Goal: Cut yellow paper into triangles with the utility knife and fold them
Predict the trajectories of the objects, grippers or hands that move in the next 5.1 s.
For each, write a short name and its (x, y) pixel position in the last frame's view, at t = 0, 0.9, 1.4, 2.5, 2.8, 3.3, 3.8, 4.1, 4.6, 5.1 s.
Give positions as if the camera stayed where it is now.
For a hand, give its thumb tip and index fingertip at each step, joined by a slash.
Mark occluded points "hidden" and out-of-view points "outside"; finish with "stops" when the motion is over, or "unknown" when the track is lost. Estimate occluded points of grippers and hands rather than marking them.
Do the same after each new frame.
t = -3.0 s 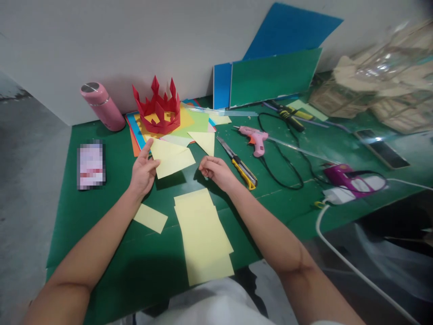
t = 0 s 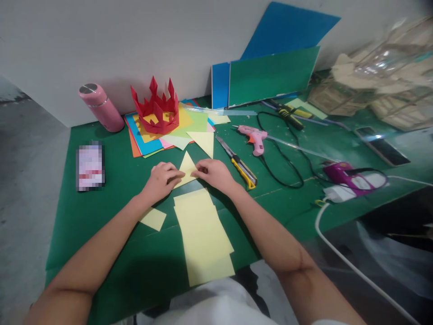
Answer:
yellow utility knife: (237, 163) (237, 163) (237, 163) (237, 163) (237, 163) (237, 163) (234, 158) (242, 154) (223, 169) (224, 168)
right hand: (191, 173)/(198, 175) (190, 171)/(198, 172) (198, 176)/(196, 179) (191, 183)/(187, 186) (180, 193)/(177, 191) (200, 178)/(201, 182) (227, 158)/(229, 150) (238, 153)/(239, 141) (214, 172)/(204, 169) (211, 172)/(203, 170)

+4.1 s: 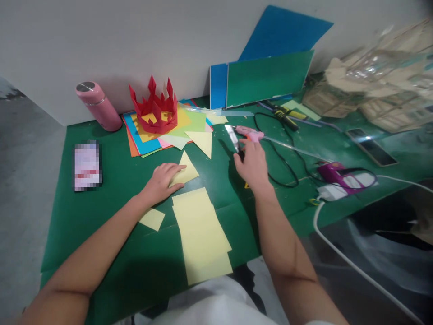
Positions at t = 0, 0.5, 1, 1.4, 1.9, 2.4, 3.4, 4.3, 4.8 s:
yellow utility knife: (240, 154) (222, 168) (223, 168) (223, 168) (226, 170) (223, 171) (212, 178) (202, 184) (222, 161)
left hand: (184, 183)/(185, 168) (184, 183)/(185, 178) (179, 176)/(188, 176) (182, 176)/(188, 176) (182, 175)/(187, 176) (182, 175)/(188, 176) (182, 175)/(189, 178) (182, 176)/(189, 179) (179, 174)/(187, 171)
right hand: (235, 154)/(237, 141) (213, 172)/(202, 169) (209, 171)/(202, 170) (209, 172)/(201, 172) (211, 173)/(203, 174) (208, 176)/(202, 175) (203, 180)/(196, 180) (195, 186)/(188, 185) (219, 162)/(213, 157)

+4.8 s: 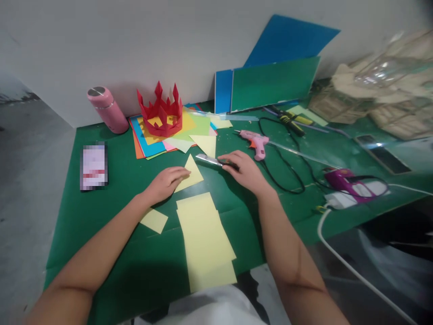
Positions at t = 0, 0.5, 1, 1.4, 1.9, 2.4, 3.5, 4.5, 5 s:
folded yellow paper triangle: (192, 174) (191, 179) (194, 176) (204, 152) (209, 143) stops
yellow utility knife: (227, 164) (237, 175) stops
yellow paper strip: hidden hidden (192, 186) (191, 184) (171, 188) (135, 201) stops
yellow paper sheet: hidden hidden hidden hidden hidden (186, 223) (194, 206) (190, 198) (193, 178)
stack of yellow paper: (206, 240) (206, 240) (206, 240) (206, 240) (206, 240) (207, 234) (215, 227) (210, 233) (210, 233)
left hand: (183, 176)/(191, 174) (188, 190)/(195, 175) (186, 188)/(195, 179) (183, 184)/(191, 181) (183, 191)/(174, 189) (188, 198)/(177, 191) (188, 198)/(193, 180) (182, 174)/(181, 171) (179, 170)/(173, 164)
right hand: (223, 165)/(217, 160) (206, 167)/(195, 159) (199, 170)/(190, 168) (226, 156)/(214, 151) (199, 192)/(195, 184) (196, 205)/(189, 183) (202, 195)/(202, 186) (201, 177)/(201, 176) (204, 167)/(205, 166)

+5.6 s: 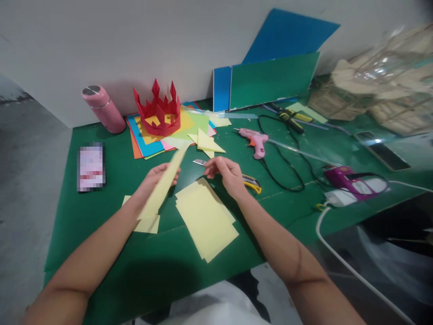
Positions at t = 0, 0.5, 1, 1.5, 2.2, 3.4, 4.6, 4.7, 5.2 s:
yellow paper sheet: (162, 185) (191, 169) (193, 180) (187, 183) (194, 185) (193, 191) (194, 197) stops
left hand: (173, 167)/(171, 168) (176, 171)/(175, 163) (182, 174)/(176, 165) (181, 171)/(174, 164) (189, 179)/(179, 169) (187, 183)/(178, 180) (188, 190)/(187, 187) stops
right hand: (218, 157)/(207, 168) (214, 161)/(214, 181) (204, 172)/(194, 170) (194, 185)/(191, 181) (191, 181)/(197, 183) (190, 177)/(195, 182) stops

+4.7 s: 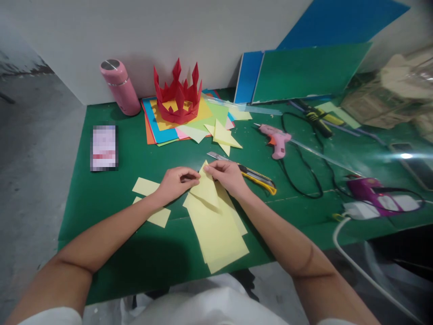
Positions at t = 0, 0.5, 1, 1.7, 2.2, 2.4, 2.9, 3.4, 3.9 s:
yellow paper sheet: (205, 190) (205, 190) (204, 191) (204, 195) (206, 188) (203, 180) stops
left hand: (199, 181)/(200, 179) (199, 181)/(202, 179) (198, 183)/(204, 179) (197, 185)/(208, 179) (198, 180)/(202, 169) (195, 172)/(197, 161) (195, 176)/(199, 160) (196, 176)/(199, 160) (198, 180)/(203, 159)

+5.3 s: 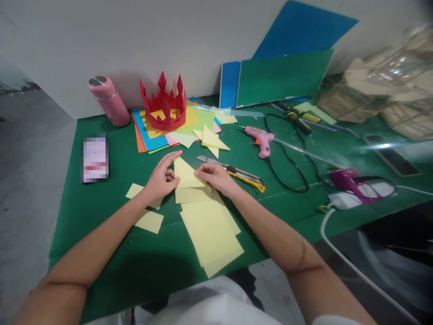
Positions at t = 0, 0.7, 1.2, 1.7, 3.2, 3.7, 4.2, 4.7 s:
yellow paper sheet: (189, 181) (179, 174) (185, 167) (189, 169) (189, 175) (190, 172) stops
left hand: (179, 179)/(184, 152) (171, 167)/(167, 147) (175, 164)/(164, 148) (171, 164)/(173, 164) (181, 171)/(185, 178) (185, 180)/(189, 174) (184, 181)/(191, 179) (183, 180)/(189, 178)
right hand: (192, 172)/(198, 177) (190, 184)/(201, 188) (200, 167)/(200, 168) (204, 174)/(206, 174) (199, 176)/(200, 178) (194, 173)/(196, 171) (194, 172)/(196, 167) (204, 174)/(206, 175)

